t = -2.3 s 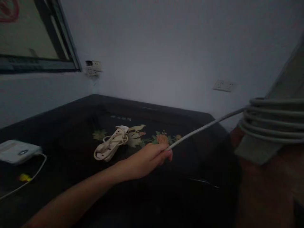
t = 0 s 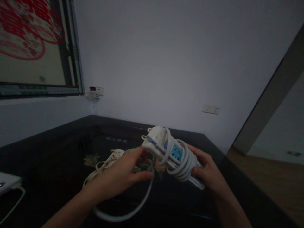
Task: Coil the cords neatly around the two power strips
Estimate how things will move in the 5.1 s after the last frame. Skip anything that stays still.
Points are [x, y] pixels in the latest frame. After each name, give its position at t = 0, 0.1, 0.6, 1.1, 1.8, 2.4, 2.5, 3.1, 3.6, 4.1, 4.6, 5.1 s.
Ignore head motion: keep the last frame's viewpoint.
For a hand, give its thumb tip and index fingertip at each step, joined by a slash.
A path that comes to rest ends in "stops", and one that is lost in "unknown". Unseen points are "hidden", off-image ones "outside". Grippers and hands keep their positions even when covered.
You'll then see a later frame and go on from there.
white power strip with blue sockets and grey cord: [178, 160] [172, 165] [161, 169] [162, 168] [159, 161] [157, 156] [156, 155] [156, 156] [156, 157] [163, 152] [177, 148] [170, 185]
left hand: [152, 174]/[155, 149] [151, 170]/[144, 128] [156, 192]/[160, 147] [164, 190]/[168, 160] [160, 173]/[160, 155] [156, 164]/[158, 154] [157, 164]/[157, 154] [158, 163]/[157, 155] [159, 162]/[159, 156] [162, 169]/[163, 156] [153, 168]/[153, 168] [163, 191]/[154, 187]
right hand: [191, 171]/[179, 146] [188, 180]/[174, 151] [171, 186]/[164, 146] [167, 182]/[164, 148] [161, 178]/[165, 146] [157, 172]/[165, 145] [157, 171]/[164, 145] [153, 173]/[163, 143] [154, 172]/[162, 145] [161, 164]/[167, 143] [175, 159]/[180, 140] [178, 199]/[169, 169]

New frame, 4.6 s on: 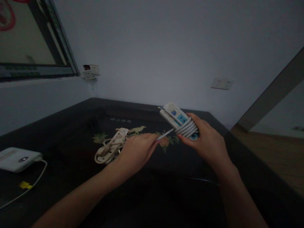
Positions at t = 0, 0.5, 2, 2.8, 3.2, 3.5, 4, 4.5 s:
white power strip with blue sockets and grey cord: [183, 123] [175, 157] [208, 146] [189, 127] [174, 146] [164, 160] [165, 167] [163, 173]
left hand: [158, 142]/[158, 142] [169, 162]/[160, 159] unknown
right hand: [180, 134]/[187, 115] [182, 168]/[174, 144] [203, 175]/[207, 123] [187, 137]/[192, 118] [178, 156]/[176, 135] [172, 171]/[165, 143] [174, 181]/[164, 150] [171, 189]/[159, 154]

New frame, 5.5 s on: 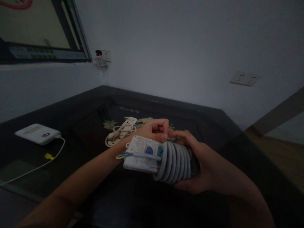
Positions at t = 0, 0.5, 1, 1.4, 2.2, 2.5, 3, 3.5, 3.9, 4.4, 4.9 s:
white power strip with blue sockets and grey cord: [166, 161] [167, 159] [196, 133] [206, 118] [182, 128] [175, 130] [172, 130] [169, 130] [169, 129] [170, 128] [170, 127]
right hand: [176, 186]/[168, 138] [175, 184]/[166, 133] [196, 156]/[198, 114] [203, 128]/[211, 103] [183, 138]/[186, 117] [174, 139]/[177, 118] [171, 140]/[174, 119] [170, 140]/[173, 119] [169, 140]/[171, 119] [170, 138]/[173, 117] [170, 137]/[175, 117]

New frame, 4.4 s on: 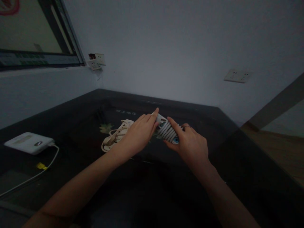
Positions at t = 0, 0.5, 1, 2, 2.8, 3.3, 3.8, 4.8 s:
white power strip with blue sockets and grey cord: [166, 129] [167, 128] [166, 129] [171, 126] [173, 121] [202, 139] [209, 146] [210, 150]
left hand: [158, 124]/[159, 110] [158, 123]/[158, 118] [159, 125]/[160, 120] [162, 127]/[166, 118] [164, 128]/[169, 106] [166, 134]/[172, 129] [168, 141]/[173, 138] [166, 144]/[171, 142]
right hand: [167, 139]/[169, 118] [167, 138]/[171, 117] [167, 140]/[170, 118] [168, 135]/[176, 114] [170, 132]/[176, 112] [199, 139]/[206, 130] [204, 151]/[217, 144] [207, 158]/[219, 145]

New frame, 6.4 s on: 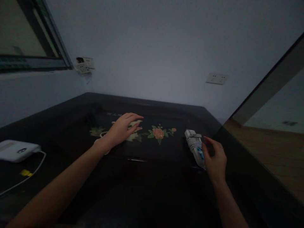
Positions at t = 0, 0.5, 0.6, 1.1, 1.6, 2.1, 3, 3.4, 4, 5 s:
cream power strip with cream cord: [105, 139] [105, 139] [108, 139] [109, 139] [139, 152] [153, 159] [154, 159] [152, 159] [149, 158] [149, 166]
left hand: [138, 124]/[143, 119] [110, 129]/[112, 126] [110, 130]/[112, 126] [111, 132]/[114, 128] [135, 149]/[139, 141] [146, 156]/[150, 149] [150, 181]/[150, 164] [148, 166]/[148, 159] [141, 148]/[142, 146] [139, 153]/[142, 154]
right hand: [204, 145]/[203, 138] [131, 145]/[132, 136] [122, 143]/[125, 133] [116, 139]/[123, 129] [149, 149]/[152, 138] [162, 156]/[163, 148] [163, 158]/[164, 149] [163, 160]/[162, 153] [163, 158]/[161, 154] [162, 163]/[161, 158]

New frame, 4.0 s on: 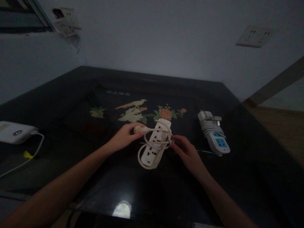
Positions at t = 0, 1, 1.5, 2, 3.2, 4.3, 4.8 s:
cream power strip with cream cord: [156, 144] [157, 153] [159, 152] [158, 152] [157, 155] [158, 171] [152, 185]
left hand: [146, 132]/[147, 129] [144, 139]/[147, 140] [147, 139]/[150, 139] [151, 145]/[154, 143] [150, 137]/[149, 138] [152, 147]/[152, 146] [157, 152]/[159, 150]
right hand: [172, 144]/[170, 138] [171, 149]/[169, 143] [171, 148]/[171, 142] [170, 147]/[170, 142] [174, 150]/[171, 147] [175, 159]/[170, 159] [168, 165]/[160, 150]

